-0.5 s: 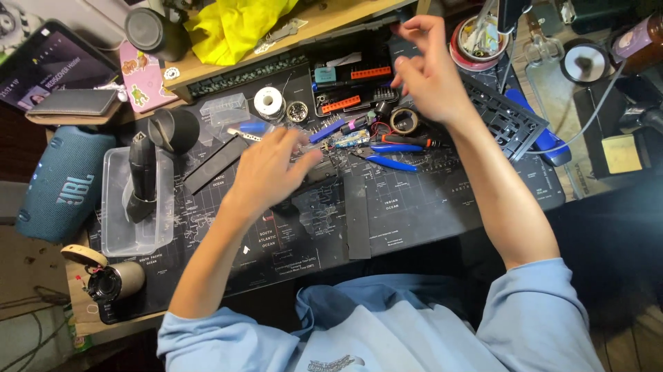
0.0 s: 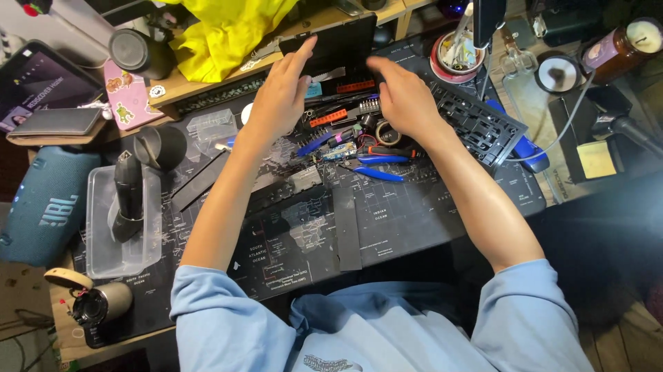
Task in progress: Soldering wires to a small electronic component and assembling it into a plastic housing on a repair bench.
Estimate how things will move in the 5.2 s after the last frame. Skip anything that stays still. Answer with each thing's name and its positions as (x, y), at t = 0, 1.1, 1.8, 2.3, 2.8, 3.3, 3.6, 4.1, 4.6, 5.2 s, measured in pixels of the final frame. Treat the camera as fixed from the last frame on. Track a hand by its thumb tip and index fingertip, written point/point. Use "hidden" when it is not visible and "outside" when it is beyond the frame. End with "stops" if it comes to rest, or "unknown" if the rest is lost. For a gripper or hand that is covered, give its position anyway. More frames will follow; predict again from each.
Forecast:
black screwdriver kit case with hinged lid: (334, 74) (333, 72) (343, 70) (338, 90) stops
orange screwdriver bit holder strip: (355, 86) (361, 86) (357, 86) (325, 128) (314, 142) (314, 145) (313, 146) (310, 158) (302, 181) (318, 139)
left hand: (306, 79)/(313, 40) (337, 84)/(339, 28) (341, 82)/(347, 78) (322, 137)/(321, 121) (317, 156)/(312, 137) (297, 142)/(307, 135) (301, 147)/(305, 140) (301, 157)/(299, 157) (267, 152)/(258, 150) (235, 201)/(233, 195)
right hand: (383, 86)/(370, 61) (368, 87)/(370, 75) (361, 90)/(364, 76) (332, 139)/(332, 117) (322, 148)/(323, 134) (319, 153)/(326, 139) (317, 155)/(326, 142) (308, 163)/(312, 157) (319, 178)/(308, 172) (324, 141)/(329, 133)

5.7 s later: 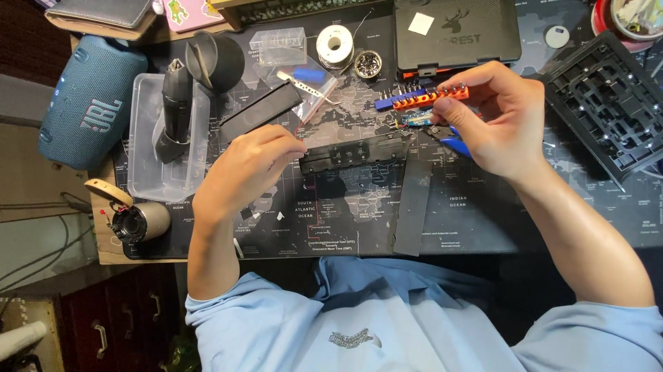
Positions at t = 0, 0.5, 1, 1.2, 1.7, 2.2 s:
orange screwdriver bit holder strip: (430, 98) (431, 97) (435, 98) (437, 100) (434, 100) (470, 96)
left hand: (293, 153)/(300, 150) (296, 152)/(302, 147) (292, 151)/(301, 160) (291, 148)/(301, 162) (305, 149)/(308, 165) (293, 148)/(308, 159)
right hand: (435, 101)/(446, 90) (435, 101)/(447, 91) (440, 101)/(451, 93) (441, 102)/(452, 92) (437, 105)/(448, 94) (466, 89)/(475, 92)

